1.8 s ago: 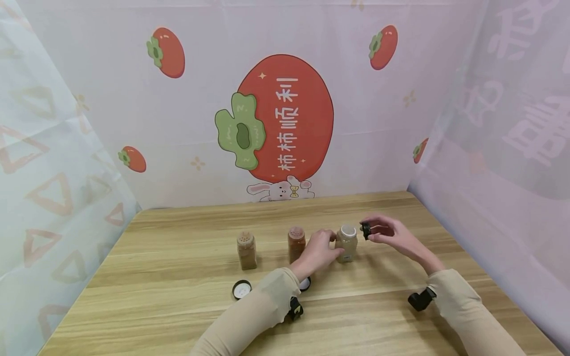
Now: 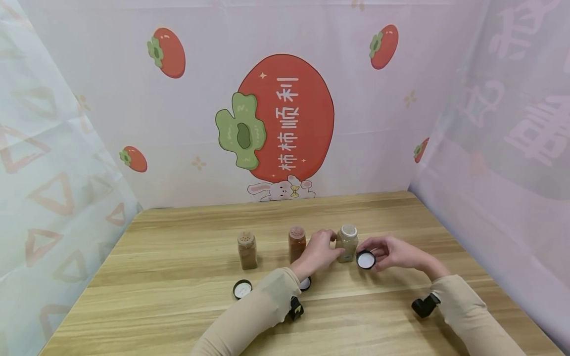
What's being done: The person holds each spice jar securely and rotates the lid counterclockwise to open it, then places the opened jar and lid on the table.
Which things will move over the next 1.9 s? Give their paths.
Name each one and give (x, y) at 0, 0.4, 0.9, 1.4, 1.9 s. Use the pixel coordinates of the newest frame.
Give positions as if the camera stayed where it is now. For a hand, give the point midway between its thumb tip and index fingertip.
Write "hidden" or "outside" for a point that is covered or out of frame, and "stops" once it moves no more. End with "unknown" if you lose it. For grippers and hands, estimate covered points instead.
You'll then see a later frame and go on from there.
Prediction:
black spice jar lid: (366, 260) (363, 266) (359, 272) (354, 277) (353, 276)
right hand: (368, 262) (365, 269) (360, 275) (356, 280) (354, 279)

